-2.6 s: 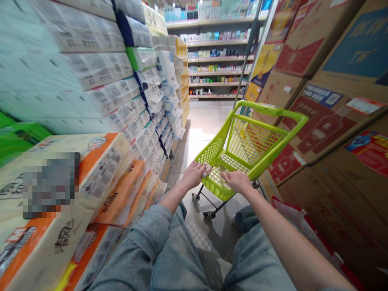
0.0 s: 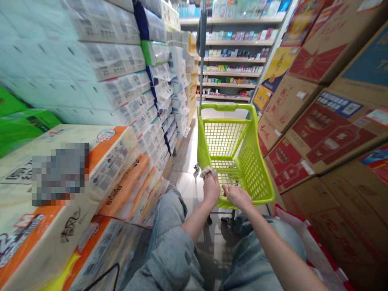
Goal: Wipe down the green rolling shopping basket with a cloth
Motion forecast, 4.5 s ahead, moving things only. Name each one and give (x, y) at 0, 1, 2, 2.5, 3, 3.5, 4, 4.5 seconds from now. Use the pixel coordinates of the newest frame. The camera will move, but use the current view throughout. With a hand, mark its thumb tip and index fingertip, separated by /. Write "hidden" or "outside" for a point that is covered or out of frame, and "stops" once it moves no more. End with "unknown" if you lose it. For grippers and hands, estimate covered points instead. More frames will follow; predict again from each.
green rolling shopping basket: (233, 155) (238, 154) (243, 155) stops
crumpled beige cloth: (208, 172) (212, 194) (212, 196) (215, 198) (211, 179) (211, 190) (222, 167) (224, 170)
left hand: (216, 175)/(217, 173) (216, 201)/(218, 198) (215, 197)/(215, 200) (222, 200)/(220, 198) (214, 182)/(212, 177) (216, 192)/(215, 190) (224, 172)/(226, 172) (224, 178)/(227, 176)
right hand: (223, 185)/(226, 195) (226, 179)/(228, 192) (229, 179)/(231, 191) (229, 179)/(232, 190) (227, 178)/(231, 190) (228, 179)/(230, 191) (228, 179)/(230, 191) (232, 180)/(233, 189)

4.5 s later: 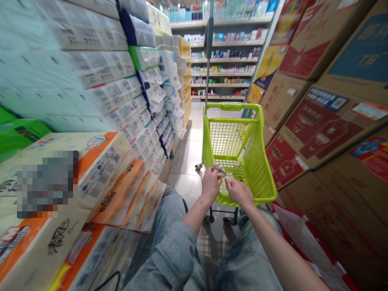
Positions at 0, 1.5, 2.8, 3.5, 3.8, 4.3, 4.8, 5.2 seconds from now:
green rolling shopping basket: (236, 155) (230, 157) (234, 163) (236, 161) (236, 160) (235, 159) stops
crumpled beige cloth: (218, 171) hidden (208, 165) (220, 186) (216, 183) (212, 171) (215, 186) (211, 173)
right hand: (226, 179)/(229, 189) (219, 179)/(219, 189) (232, 199)/(235, 211) unknown

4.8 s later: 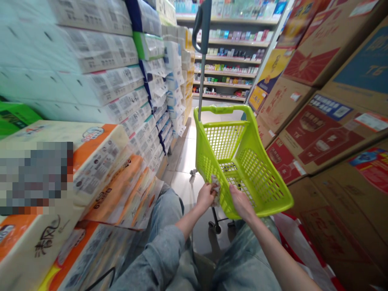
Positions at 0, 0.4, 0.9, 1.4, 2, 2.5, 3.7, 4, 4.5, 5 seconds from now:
green rolling shopping basket: (236, 161) (236, 160) (236, 160) (237, 159) (238, 159) (238, 159) (230, 158) (222, 157) (216, 156) (221, 156)
crumpled beige cloth: (215, 187) (211, 174) (208, 172) (209, 177) (218, 190) (216, 192) (213, 189) (206, 179) (200, 176) (212, 184)
left hand: (214, 189)/(216, 185) (212, 173)/(215, 172) (209, 172)/(211, 169) (211, 176)/(213, 178) (218, 190)/(221, 189) (216, 191)/(221, 189) (211, 188)/(214, 185) (204, 176)/(205, 172) (198, 174)/(198, 171) (211, 182)/(213, 180)

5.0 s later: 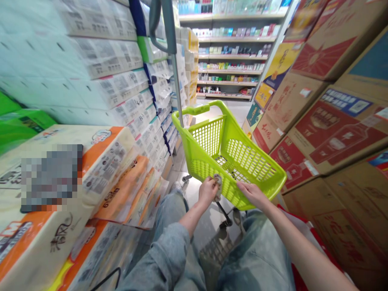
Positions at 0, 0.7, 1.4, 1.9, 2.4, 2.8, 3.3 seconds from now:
crumpled beige cloth: (217, 184) (204, 175) (209, 178) (209, 178) (201, 178) (207, 185) (206, 179)
left hand: (216, 183)/(218, 180) (202, 172)/(202, 167) (206, 177)/(207, 170) (211, 179)/(212, 172) (201, 178)/(201, 171) (203, 181)/(203, 176) (208, 177)/(206, 173)

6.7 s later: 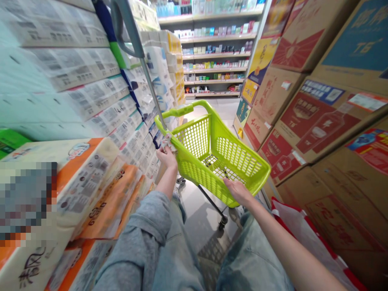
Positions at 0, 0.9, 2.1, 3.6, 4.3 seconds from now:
crumpled beige cloth: (167, 145) (210, 178) (208, 163) (194, 151) (198, 151)
left hand: (166, 147)/(166, 147) (215, 180)/(216, 183) (207, 164)/(207, 164) (195, 149)/(194, 149) (198, 155)/(199, 151)
right hand: (224, 179)/(219, 186) (226, 178)/(222, 187) (224, 183)/(219, 182) (234, 175)/(235, 185) (227, 166)/(227, 176)

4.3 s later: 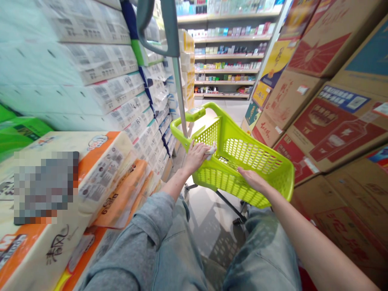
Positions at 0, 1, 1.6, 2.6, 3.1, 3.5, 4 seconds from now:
crumpled beige cloth: (210, 150) (212, 182) (210, 183) (198, 159) (202, 170) (202, 171) (228, 181)
left hand: (210, 155)/(211, 151) (212, 183)/(215, 180) (211, 185)/(213, 179) (197, 154)/(195, 153) (198, 166)/(198, 166) (200, 167)/(200, 168) (228, 180)/(228, 182)

